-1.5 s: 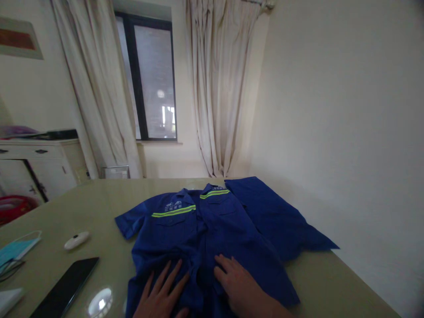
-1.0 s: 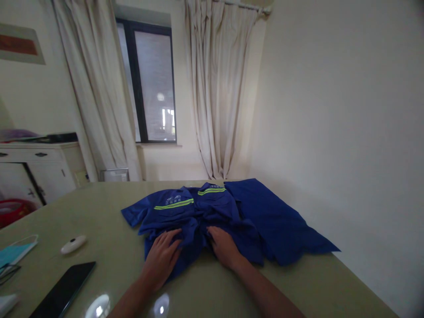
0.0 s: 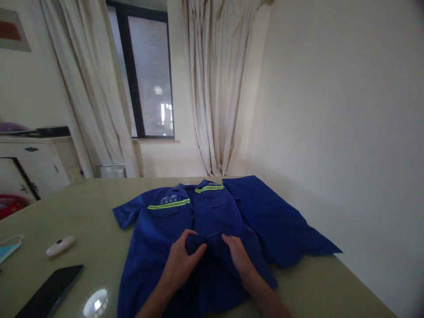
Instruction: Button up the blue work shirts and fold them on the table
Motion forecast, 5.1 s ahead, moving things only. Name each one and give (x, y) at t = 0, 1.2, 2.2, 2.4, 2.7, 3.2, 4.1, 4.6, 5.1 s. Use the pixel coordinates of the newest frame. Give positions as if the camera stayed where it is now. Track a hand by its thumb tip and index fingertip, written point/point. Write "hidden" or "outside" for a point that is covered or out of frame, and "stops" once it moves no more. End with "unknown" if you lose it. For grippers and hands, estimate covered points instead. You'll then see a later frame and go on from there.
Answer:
left hand: (204, 244)/(199, 236) (194, 263)/(207, 255) (201, 259)/(203, 262) (202, 259)/(204, 261) (203, 256)/(205, 257) (203, 258)/(205, 261) (204, 249)/(203, 248) (202, 252)/(198, 249) (203, 251)/(199, 250)
right hand: (224, 230)/(221, 235) (215, 238)/(215, 244) (213, 257)/(207, 257) (213, 258)/(205, 255) (213, 250)/(208, 255) (211, 257)/(206, 254) (211, 254)/(206, 253) (211, 256)/(205, 255) (209, 257)/(205, 259)

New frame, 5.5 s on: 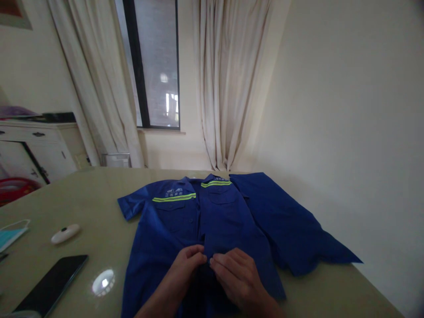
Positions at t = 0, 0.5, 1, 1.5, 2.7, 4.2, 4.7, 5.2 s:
left hand: (210, 255)/(206, 251) (211, 247)/(208, 258) (210, 249)/(209, 251) (214, 262)/(211, 243) unknown
right hand: (218, 269)/(206, 264) (210, 261)/(215, 266) (211, 257)/(214, 266) (223, 267)/(212, 244) (202, 288)/(204, 263) (218, 247)/(217, 239) (213, 244)/(212, 247) (216, 248)/(215, 246)

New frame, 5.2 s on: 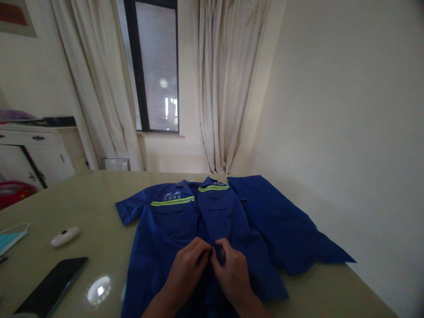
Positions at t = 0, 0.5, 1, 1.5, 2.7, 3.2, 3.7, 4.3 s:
blue work shirt with reflective stripes: (201, 236) (201, 235) (202, 235) (202, 234) (202, 237) (199, 242) (197, 254) (199, 248)
right hand: (215, 249)/(213, 247) (213, 252)/(211, 249) (210, 249)/(211, 254) (211, 251)/(209, 249) (215, 248)/(214, 244) (291, 287)/(265, 274) (217, 273)/(224, 267) (208, 247)/(206, 247)

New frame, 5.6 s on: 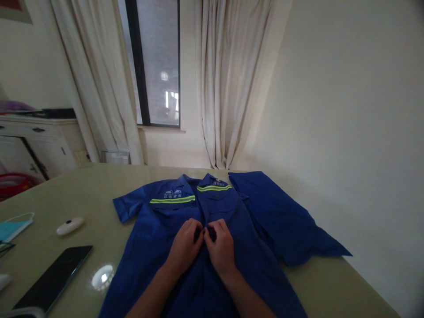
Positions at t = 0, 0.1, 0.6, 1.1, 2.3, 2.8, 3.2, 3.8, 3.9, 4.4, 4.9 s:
blue work shirt with reflective stripes: (203, 238) (203, 238) (202, 238) (201, 237) (201, 237) (201, 236) (201, 237) (202, 237) (202, 238) (197, 239) (189, 243)
left hand: (201, 230)/(203, 232) (201, 231)/(203, 232) (198, 229)/(203, 231) (201, 228)/(202, 231) (200, 231)/(202, 231) (202, 231)/(202, 231) (201, 233)/(202, 232) (201, 232)/(206, 233) (200, 229)/(203, 235) (182, 231)/(185, 229) (183, 230)/(183, 226)
right hand: (208, 229)/(206, 228) (208, 230)/(204, 228) (205, 228)/(201, 231) (204, 232)/(201, 234) (203, 231)/(202, 234) (203, 228)/(202, 234) (202, 229)/(201, 234) (204, 225)/(203, 232) (205, 225)/(202, 231) (198, 237)/(198, 234) (196, 219)/(202, 216)

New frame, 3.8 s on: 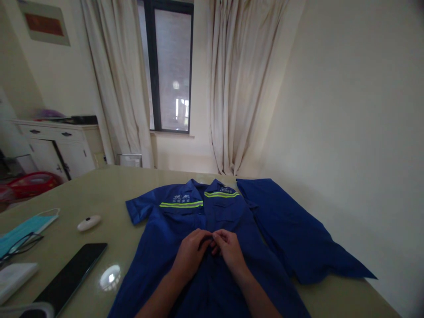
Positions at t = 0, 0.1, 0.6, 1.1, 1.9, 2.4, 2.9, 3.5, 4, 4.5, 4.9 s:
blue work shirt with reflective stripes: (209, 244) (209, 244) (204, 245) (196, 249) (205, 248) stops
left hand: (208, 238)/(213, 240) (207, 235)/(210, 241) (189, 236)/(192, 234) (191, 235)/(191, 230) (199, 220)/(201, 224) (200, 222)/(204, 222) (198, 222)/(204, 216) (197, 223)/(203, 222) stops
right hand: (211, 231)/(210, 238) (212, 232)/(210, 238) (205, 243)/(206, 241) (204, 225)/(209, 221) (213, 215)/(213, 222) (213, 216)/(212, 224) (206, 221)/(203, 219) stops

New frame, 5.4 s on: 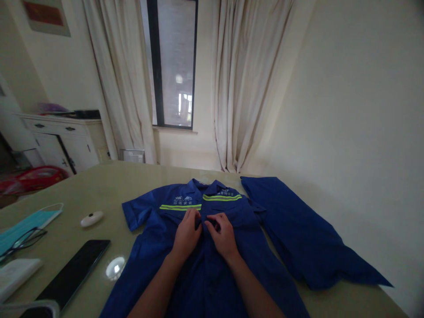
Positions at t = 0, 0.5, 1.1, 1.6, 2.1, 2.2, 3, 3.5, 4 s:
left hand: (198, 223)/(201, 218) (200, 223)/(204, 219) (203, 224)/(206, 216) (203, 222)/(206, 218) (202, 221)/(208, 220) (201, 221)/(206, 220) (203, 220)/(207, 221) (204, 220)/(204, 219) (204, 226)/(210, 222)
right hand: (206, 223)/(206, 217) (212, 225)/(206, 218) (216, 224)/(209, 220) (214, 225)/(208, 221) (213, 218)/(207, 220) (211, 220)/(207, 220) stops

